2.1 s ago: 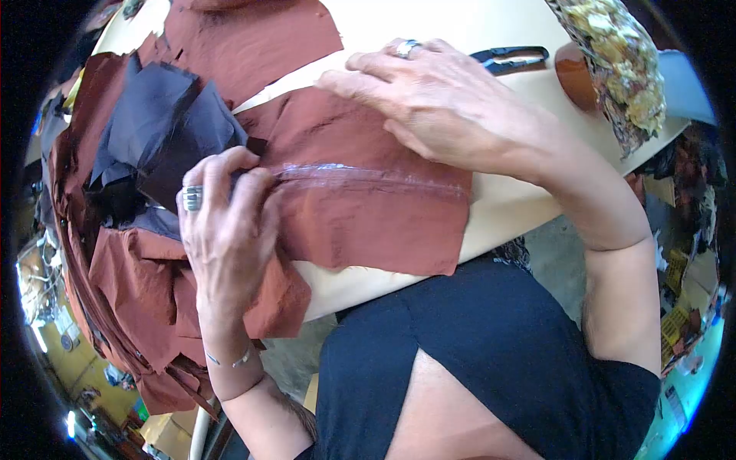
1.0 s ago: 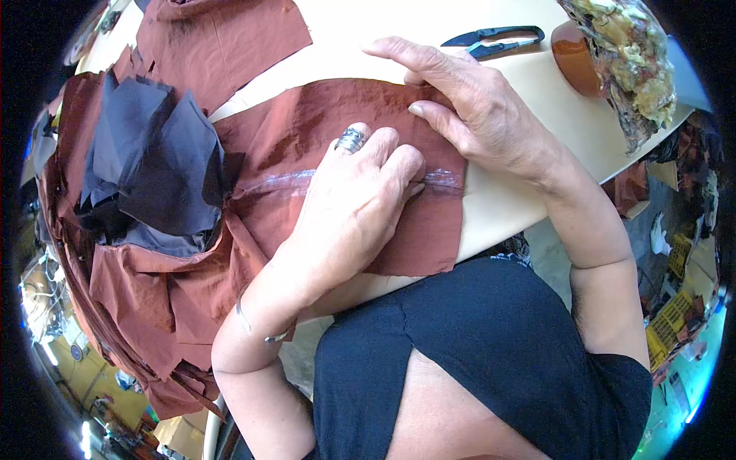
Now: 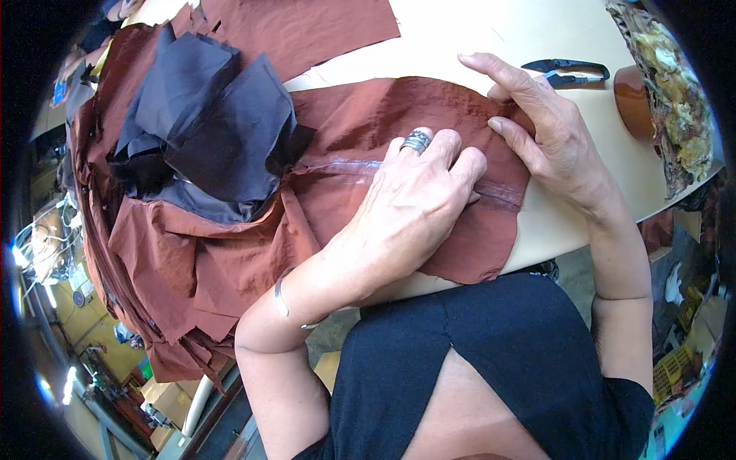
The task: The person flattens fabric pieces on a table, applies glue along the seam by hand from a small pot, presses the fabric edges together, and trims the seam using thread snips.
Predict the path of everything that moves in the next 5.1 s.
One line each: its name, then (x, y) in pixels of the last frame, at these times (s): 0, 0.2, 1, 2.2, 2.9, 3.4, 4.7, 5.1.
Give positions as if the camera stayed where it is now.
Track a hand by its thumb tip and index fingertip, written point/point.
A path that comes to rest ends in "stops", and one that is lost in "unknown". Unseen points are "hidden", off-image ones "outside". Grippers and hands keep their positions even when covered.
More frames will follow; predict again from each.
rust-brown fabric piece with dark lining: (368, 172) (366, 172) (395, 173) (397, 178) (400, 178) (394, 182) (403, 188) (415, 200)
left hand: (469, 197)/(466, 174) (468, 199)/(460, 177) (461, 200)/(456, 187) (461, 200)/(480, 189) (458, 207)/(490, 196) (426, 201)/(439, 186) (395, 200)/(414, 185) (392, 210)/(415, 196)
right hand: (494, 117)/(462, 59) (495, 119)/(464, 59) (495, 122)/(465, 65) (494, 122)/(459, 76) (496, 124)/(464, 79) (491, 126)/(457, 84) (499, 124)/(463, 81) (516, 136)/(478, 88)

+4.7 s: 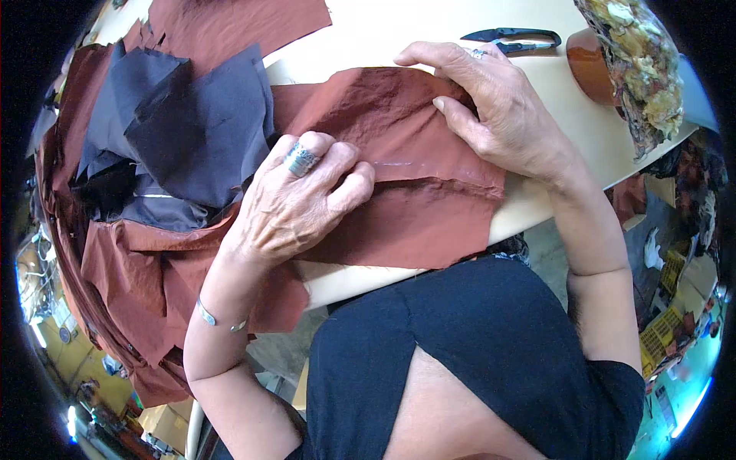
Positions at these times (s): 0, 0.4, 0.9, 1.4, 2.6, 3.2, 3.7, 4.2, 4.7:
black thread snips: (513, 41) (513, 41) (511, 37) (353, 137) (326, 159) (327, 161) (325, 162) (323, 163) (316, 161)
rust-brown fabric piece with dark lining: (351, 176) (365, 186) (343, 182) (302, 184) (290, 182) stops
left hand: (345, 190)/(363, 171) (344, 201)/(364, 183) (354, 257)/(365, 227) (320, 211)/(277, 126) (319, 214)/(273, 139) (319, 215)/(273, 140) (320, 215)/(273, 140) (321, 216)/(273, 138) (322, 215)/(259, 133)
right hand: (448, 99)/(404, 59) (467, 109)/(420, 63) (524, 52)/(503, 20) (383, 154)/(317, 118) (360, 168)/(305, 140) (363, 172)/(308, 143) (360, 175)/(310, 143) (359, 177)/(311, 145) (345, 177)/(303, 144)

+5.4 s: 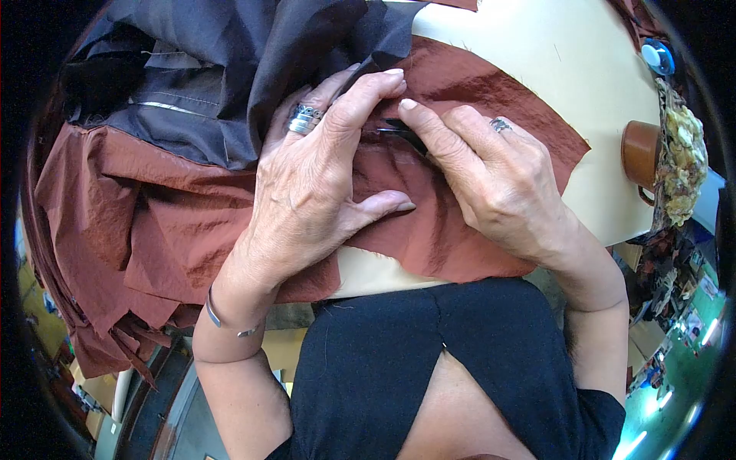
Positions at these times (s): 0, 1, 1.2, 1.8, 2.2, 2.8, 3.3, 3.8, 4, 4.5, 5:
black thread snips: (409, 137) (427, 142) (409, 137) (389, 128) (393, 126) (384, 123) (387, 132) (387, 132) (396, 130) (388, 126) (396, 111)
left hand: (387, 194)/(394, 66) (389, 196)/(396, 66) (389, 197)/(394, 65) (394, 197)/(375, 38) (393, 195)/(365, 29) (380, 172)/(342, 18) (375, 177)/(358, 32) (391, 180)/(368, 22) unknown
right hand: (449, 156)/(409, 105) (470, 162)/(425, 116) (456, 160)/(406, 114) (428, 154)/(391, 100) (422, 153)/(392, 96) (426, 161)/(395, 107) (426, 159)/(383, 104) (418, 156)/(379, 100) (424, 154)/(392, 100) (414, 159)/(394, 105) (431, 134)/(397, 78)

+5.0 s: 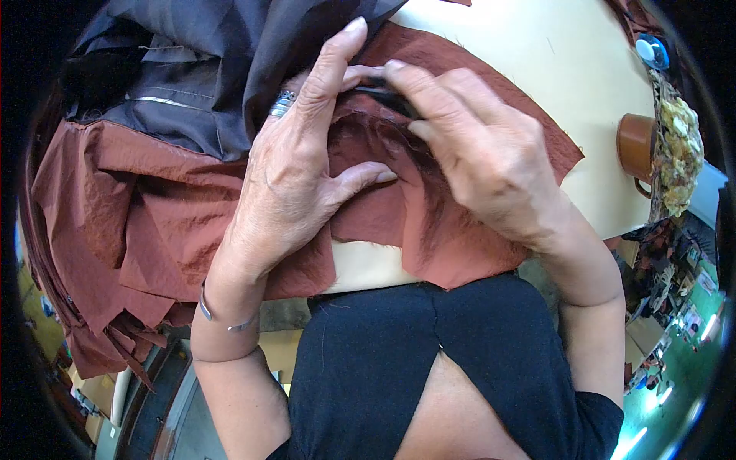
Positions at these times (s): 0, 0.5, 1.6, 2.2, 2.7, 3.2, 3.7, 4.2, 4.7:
black thread snips: (393, 102) (548, 55) (568, 72) stops
rust-brown fabric piece with dark lining: (368, 136) (404, 150) (421, 149) (420, 134) (457, 143) (453, 141) (451, 141) stops
left hand: (381, 169)/(364, 30) (364, 156)/(370, 115) (350, 144)/(366, 117) (325, 140)/(335, 98) (493, 204)/(529, 177) (500, 227)/(527, 192) (495, 219)/(528, 185) (491, 221)/(522, 182) (473, 195)/(500, 157)
right hand: (429, 123)/(395, 66) (529, 95)/(533, 45) (539, 116)/(536, 54) (521, 80)/(518, 31) (542, 99)/(548, 41) (537, 100)/(526, 59) (538, 99)/(526, 59) (540, 97)/(527, 60) (529, 87)/(517, 32)

